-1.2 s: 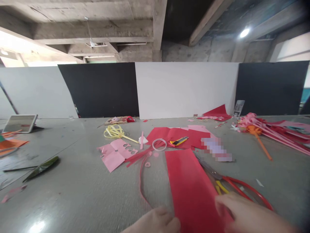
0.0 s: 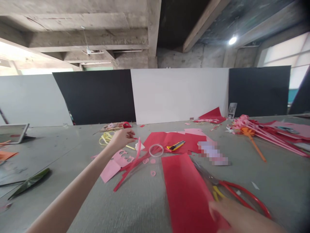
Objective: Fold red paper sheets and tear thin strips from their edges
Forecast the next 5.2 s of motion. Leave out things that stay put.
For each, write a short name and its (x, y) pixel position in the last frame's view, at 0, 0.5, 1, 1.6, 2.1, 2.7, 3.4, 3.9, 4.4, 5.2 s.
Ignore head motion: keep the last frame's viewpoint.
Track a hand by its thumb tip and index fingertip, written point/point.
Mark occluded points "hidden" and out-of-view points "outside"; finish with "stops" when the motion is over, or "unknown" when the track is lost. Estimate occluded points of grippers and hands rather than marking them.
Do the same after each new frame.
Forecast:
thin red paper strip: (137, 157) (168, 91) (158, 118) (146, 150) (148, 139) (151, 144) (160, 120) (142, 155) (140, 158) (136, 162)
rectangular red paper sheet: (188, 192) (188, 192) (188, 192) (188, 192) (188, 192) (188, 192) (188, 192) (188, 192) (188, 192) (186, 202)
white tape roll: (156, 150) (156, 150) (156, 150) (156, 151) (157, 146) (169, 135) (184, 112) (171, 117) (158, 149) (157, 150)
left hand: (136, 133)/(135, 135) (145, 103)/(146, 101) unknown
right hand: outside/(216, 224) (223, 230)/(215, 224) (196, 199)/(187, 186) (155, 158)/(156, 156) (156, 154)/(157, 153) (167, 139)/(166, 140) (183, 118)/(181, 118) (170, 125)/(168, 125) (157, 151)/(158, 149) (174, 174)/(162, 177)

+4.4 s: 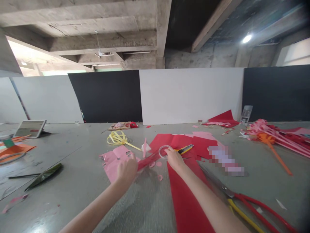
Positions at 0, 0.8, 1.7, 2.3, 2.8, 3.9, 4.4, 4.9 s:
thin red paper strip: (148, 160) (144, 165) (144, 165) (144, 165) (144, 165) (144, 165) hidden hidden
rectangular red paper sheet: (190, 197) (198, 214) (141, 226) (175, 199) (176, 211) (176, 208) stops
left hand: (142, 161)/(141, 157) outside (154, 202)/(163, 219) outside/(206, 230) outside outside outside outside
right hand: (164, 153)/(165, 151) (186, 182)/(172, 184) outside/(169, 221) outside outside outside outside outside

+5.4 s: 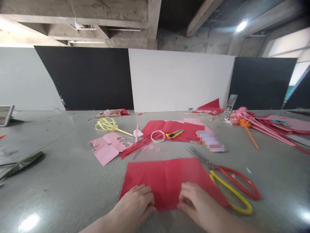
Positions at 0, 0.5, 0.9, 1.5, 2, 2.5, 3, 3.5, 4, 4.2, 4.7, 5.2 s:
left hand: (153, 206)/(153, 211) (152, 204)/(150, 207) (154, 204)/(152, 207) (154, 204)/(152, 208) (154, 203)/(151, 208) (155, 203)/(153, 208) (154, 202)/(151, 207) (154, 202)/(152, 208) (163, 213)/(170, 205) (167, 223)/(174, 204) (162, 217)/(174, 201) (161, 216)/(173, 201)
right hand: (181, 203)/(182, 208) (180, 202)/(185, 205) (179, 200)/(185, 204) (178, 200)/(187, 205) (184, 202)/(189, 206) (185, 200)/(190, 204) (185, 199)/(191, 204) (186, 201)/(191, 204) (186, 200)/(191, 204) (187, 200)/(190, 204) (185, 199)/(191, 202) (190, 201)/(196, 202)

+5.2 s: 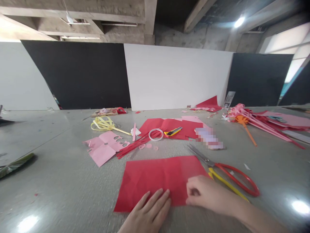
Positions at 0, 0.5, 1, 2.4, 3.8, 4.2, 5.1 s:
rectangular red paper sheet: (165, 180) (165, 180) (164, 179) (164, 179) (158, 178) stops
left hand: (160, 217)/(172, 201) (157, 218)/(172, 202) outside/(173, 200) outside/(175, 202) (154, 215)/(168, 199) (154, 219)/(168, 202) outside/(175, 198)
right hand: (189, 201)/(195, 201) (190, 201)/(196, 202) (189, 200)/(197, 199) (191, 199)/(198, 199) (183, 196)/(189, 201) (192, 197)/(199, 199) (186, 194)/(193, 197)

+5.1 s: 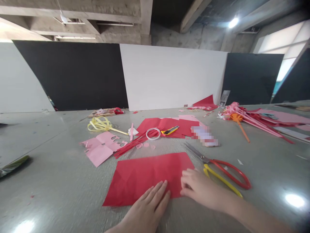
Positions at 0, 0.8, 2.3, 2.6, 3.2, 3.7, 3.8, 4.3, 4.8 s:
left hand: outside/(172, 195) (161, 220)/(173, 198) (175, 219)/(185, 195) (174, 219)/(185, 194) unknown
right hand: (182, 190)/(188, 193) (179, 191)/(187, 193) (191, 191)/(196, 191) (192, 190)/(197, 191) (193, 189)/(202, 186) (204, 181)/(206, 179) (197, 180)/(195, 181) (186, 192)/(185, 193) (193, 186)/(196, 191)

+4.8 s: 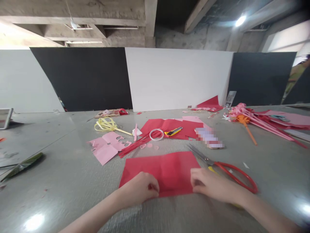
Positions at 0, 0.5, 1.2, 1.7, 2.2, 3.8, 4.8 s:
left hand: (154, 193)/(159, 199) (155, 194)/(161, 198) (155, 198)/(153, 199) (155, 196)/(147, 186) (170, 214)/(177, 193) (131, 231)/(124, 200) (168, 198)/(168, 199)
right hand: (197, 187)/(199, 192) (181, 193)/(173, 189) (178, 190)/(182, 194) (179, 189)/(181, 191) stops

